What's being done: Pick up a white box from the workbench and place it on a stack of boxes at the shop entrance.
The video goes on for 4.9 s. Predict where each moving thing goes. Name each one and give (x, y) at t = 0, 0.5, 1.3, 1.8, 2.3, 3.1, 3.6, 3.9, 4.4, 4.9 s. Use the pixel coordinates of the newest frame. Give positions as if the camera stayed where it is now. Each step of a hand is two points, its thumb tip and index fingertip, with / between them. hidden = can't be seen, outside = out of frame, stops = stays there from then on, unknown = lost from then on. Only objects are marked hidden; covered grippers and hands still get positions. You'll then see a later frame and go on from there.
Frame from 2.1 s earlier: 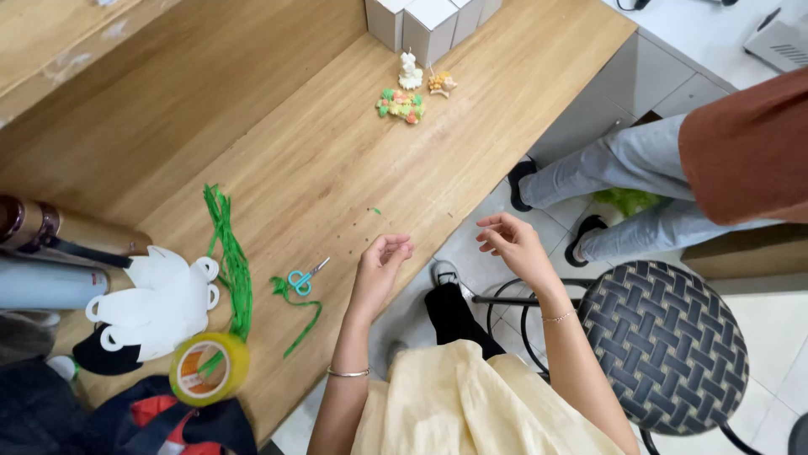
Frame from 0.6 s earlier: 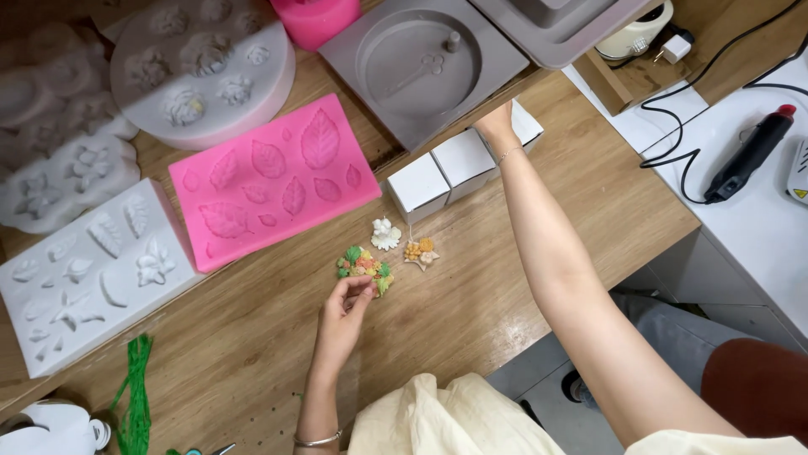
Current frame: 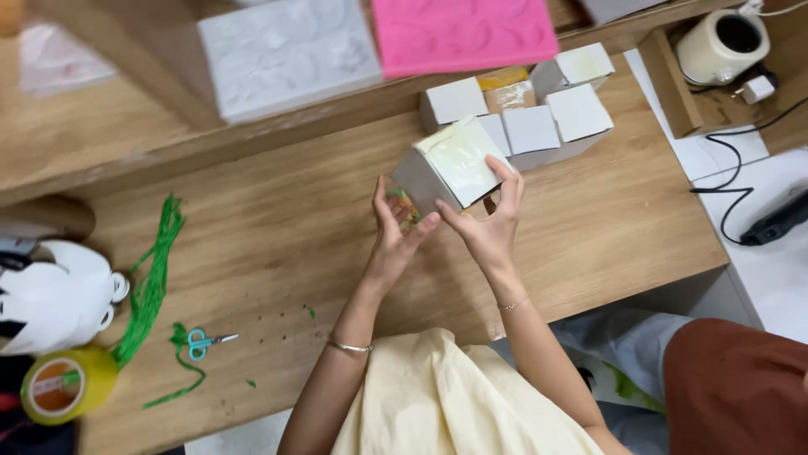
white cardboard box with taped top: (451, 168) (318, 267) outside outside outside outside outside outside outside outside
left hand: (430, 215)/(380, 177) (305, 302)/(267, 273) outside outside outside outside outside outside outside outside
right hand: (436, 203)/(490, 157) (354, 253)/(345, 222) outside outside outside outside outside outside outside outside

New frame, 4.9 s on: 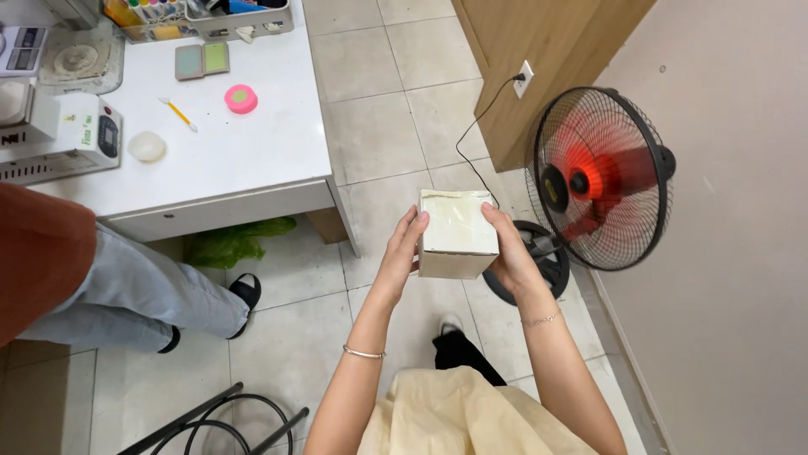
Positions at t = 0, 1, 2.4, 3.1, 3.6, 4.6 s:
white cardboard box with taped top: (457, 233) outside outside outside outside outside
left hand: (421, 218)/(413, 208) outside outside outside outside outside
right hand: (488, 205)/(471, 209) outside outside outside outside outside

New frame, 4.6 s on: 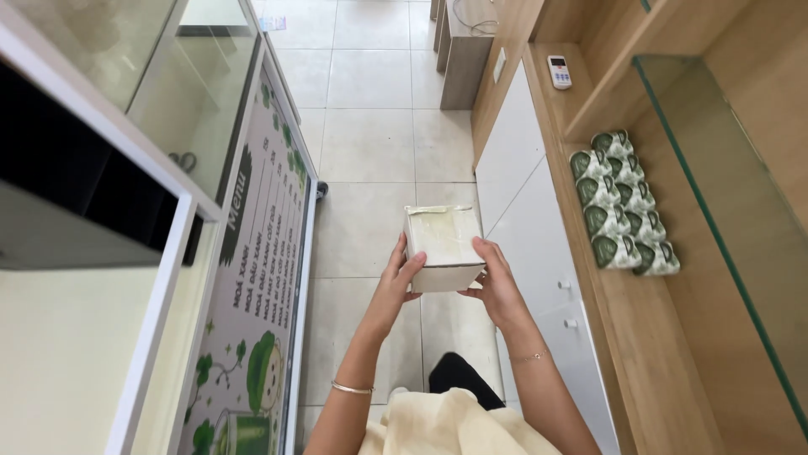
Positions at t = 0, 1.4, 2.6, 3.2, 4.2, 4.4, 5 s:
white cardboard box with taped top: (443, 246) outside outside outside outside outside outside
left hand: (420, 254)/(402, 233) outside outside outside outside outside outside
right hand: (480, 239)/(469, 242) outside outside outside outside outside outside

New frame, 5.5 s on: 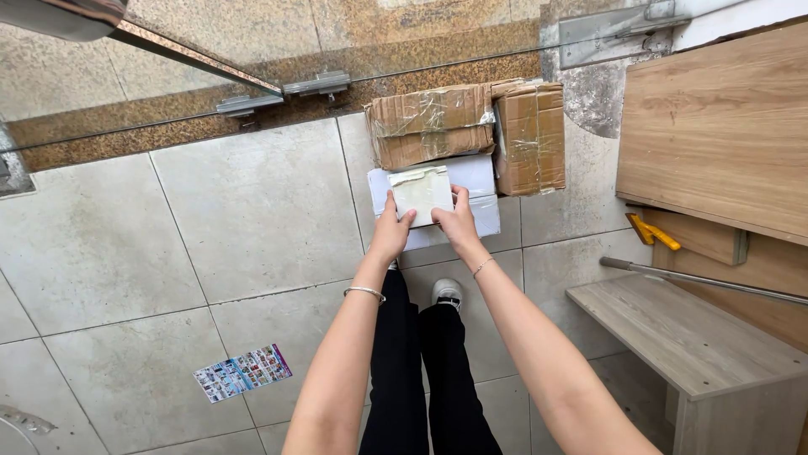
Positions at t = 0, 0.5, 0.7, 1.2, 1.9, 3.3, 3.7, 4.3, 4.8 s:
white cardboard box with taped top: (420, 196) (423, 213) (423, 213) (423, 213) (423, 213) hidden hidden hidden hidden
left hand: (412, 211)/(387, 188) (420, 246)/(394, 218) (420, 267)/(402, 237) (509, 333)/(512, 305) outside outside outside outside outside
right hand: (433, 212)/(447, 187) (451, 230)/(475, 198) (483, 247)/(507, 216) (630, 380)/(620, 350) outside outside outside outside outside

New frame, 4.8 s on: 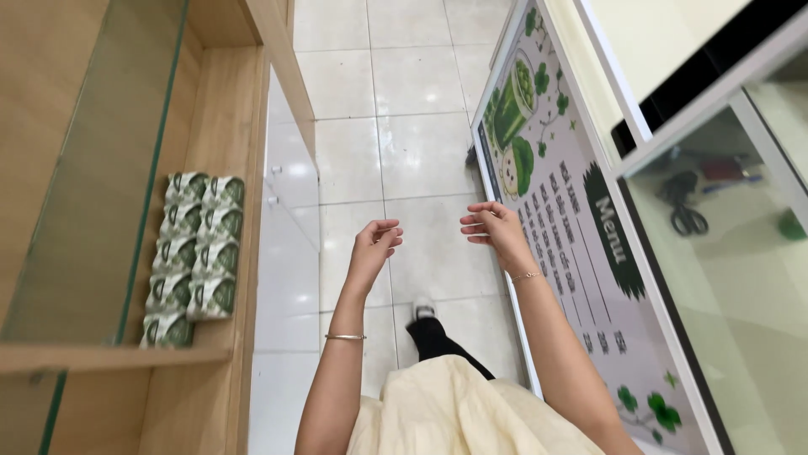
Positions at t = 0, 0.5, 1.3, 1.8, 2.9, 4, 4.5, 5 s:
left hand: (393, 228)/(397, 223) (393, 85)/(395, 86) outside outside outside outside outside outside
right hand: (479, 212)/(471, 209) (459, 63)/(450, 64) outside outside outside outside outside outside

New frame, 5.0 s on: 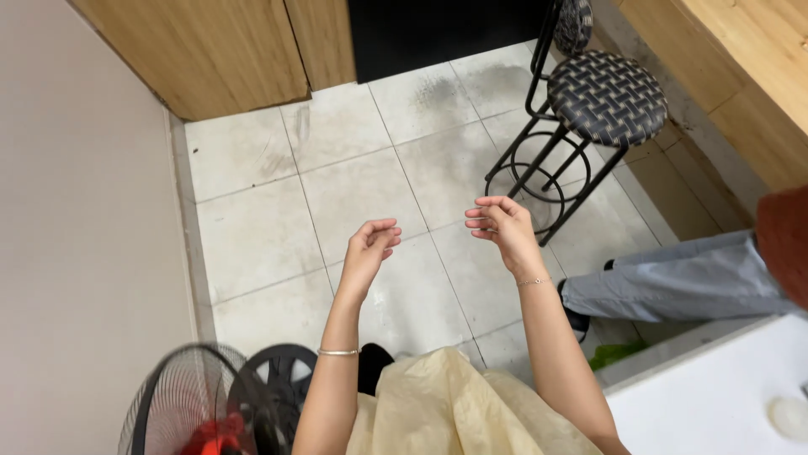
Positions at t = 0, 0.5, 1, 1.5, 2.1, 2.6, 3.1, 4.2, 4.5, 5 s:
left hand: (388, 230)/(394, 222) (387, 84)/(394, 82) outside outside outside outside outside outside/(794, 3) outside/(789, 3) outside/(781, 4)
right hand: (489, 206)/(479, 203) (474, 77)/(468, 75) (472, 5)/(468, 3) outside outside outside outside outside outside outside

